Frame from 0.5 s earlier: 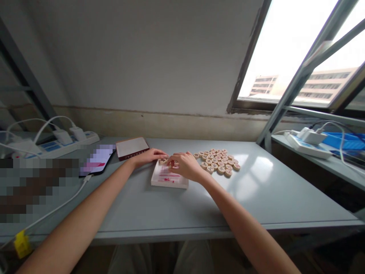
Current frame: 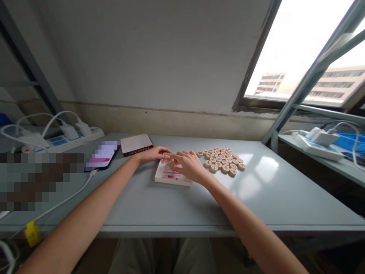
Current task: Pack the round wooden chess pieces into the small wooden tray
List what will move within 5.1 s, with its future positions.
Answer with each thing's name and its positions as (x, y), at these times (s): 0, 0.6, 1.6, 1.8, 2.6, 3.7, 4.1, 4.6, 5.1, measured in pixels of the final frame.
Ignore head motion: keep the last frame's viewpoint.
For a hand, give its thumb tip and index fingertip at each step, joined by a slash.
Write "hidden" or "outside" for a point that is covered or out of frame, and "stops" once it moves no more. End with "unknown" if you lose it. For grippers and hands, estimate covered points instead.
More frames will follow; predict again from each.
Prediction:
round wooden chess piece: hidden hidden hidden hidden hidden (208, 159) (181, 161) (178, 164) (177, 165)
right hand: (172, 167)/(169, 160) (176, 166)/(172, 159) (167, 163)/(164, 166) (168, 161)/(165, 163) (195, 152)/(196, 151) (209, 165)/(207, 163) (182, 165)/(178, 162) (181, 164)/(179, 165) (210, 166)/(209, 164)

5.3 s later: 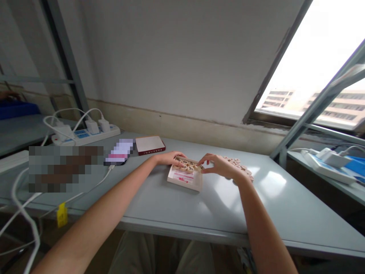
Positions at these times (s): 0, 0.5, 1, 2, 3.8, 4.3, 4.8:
left hand: (185, 167)/(187, 161) (185, 167)/(187, 160) (185, 167)/(186, 160) (180, 160)/(183, 160) (182, 173)/(188, 159) (182, 173)/(189, 158) (185, 166)/(187, 153)
right hand: (203, 170)/(199, 166) (197, 174)/(196, 170) (200, 170)/(198, 167) (206, 160)/(206, 159) unknown

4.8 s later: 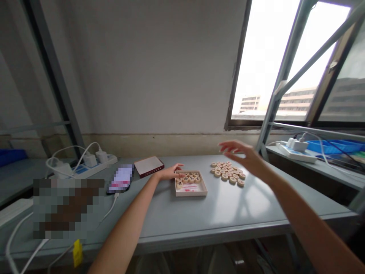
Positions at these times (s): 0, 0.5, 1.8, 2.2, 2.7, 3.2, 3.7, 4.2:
round wooden chess piece: hidden (215, 177) (185, 184) stops
left hand: (185, 177)/(184, 166) (185, 182)/(186, 171) (186, 183)/(186, 171) (186, 183)/(187, 171) (184, 178)/(185, 171) (179, 172)/(179, 173) stops
right hand: (220, 160)/(219, 156) (214, 176)/(215, 176) unknown

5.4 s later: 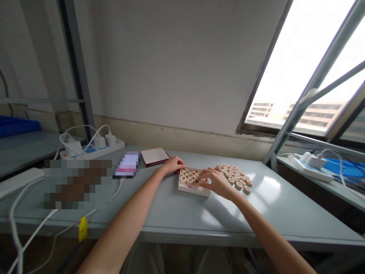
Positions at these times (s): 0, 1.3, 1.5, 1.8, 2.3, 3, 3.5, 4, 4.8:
round wooden chess piece: hidden hidden hidden (229, 183) (190, 179) (185, 182) stops
round wooden chess piece: hidden hidden hidden hidden hidden (238, 186) (231, 188) (233, 185) (197, 180)
right hand: (198, 182)/(197, 182) (205, 178)/(207, 179) (225, 175)/(224, 175) (231, 187)/(228, 181) (193, 182)/(189, 179) (235, 183)/(233, 177) (235, 191)/(229, 187) (231, 188)/(228, 182) (195, 181)/(193, 179)

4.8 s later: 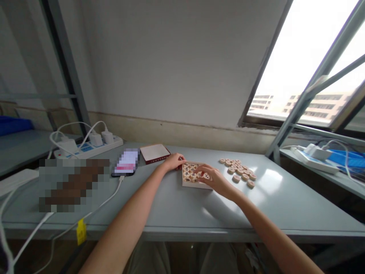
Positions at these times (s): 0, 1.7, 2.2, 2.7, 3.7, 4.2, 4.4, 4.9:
round wooden chess piece: hidden hidden (234, 170) (208, 175) (202, 180) stops
round wooden chess piece: hidden hidden hidden hidden hidden (211, 168) (210, 178) (209, 179)

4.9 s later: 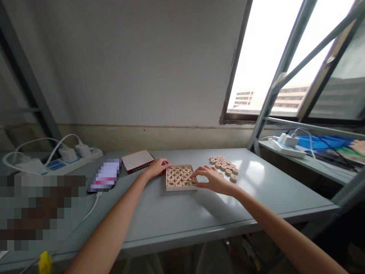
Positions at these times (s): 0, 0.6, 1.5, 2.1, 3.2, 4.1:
round wooden chess piece: hidden hidden hidden (211, 173) (171, 165) (171, 167)
round wooden chess piece: hidden hidden hidden hidden (208, 160) (177, 167)
right hand: (194, 184)/(191, 179) (192, 182)/(191, 180) (211, 179)/(209, 175) (209, 173)/(207, 172) (209, 159)/(207, 161) (194, 163)/(192, 158)

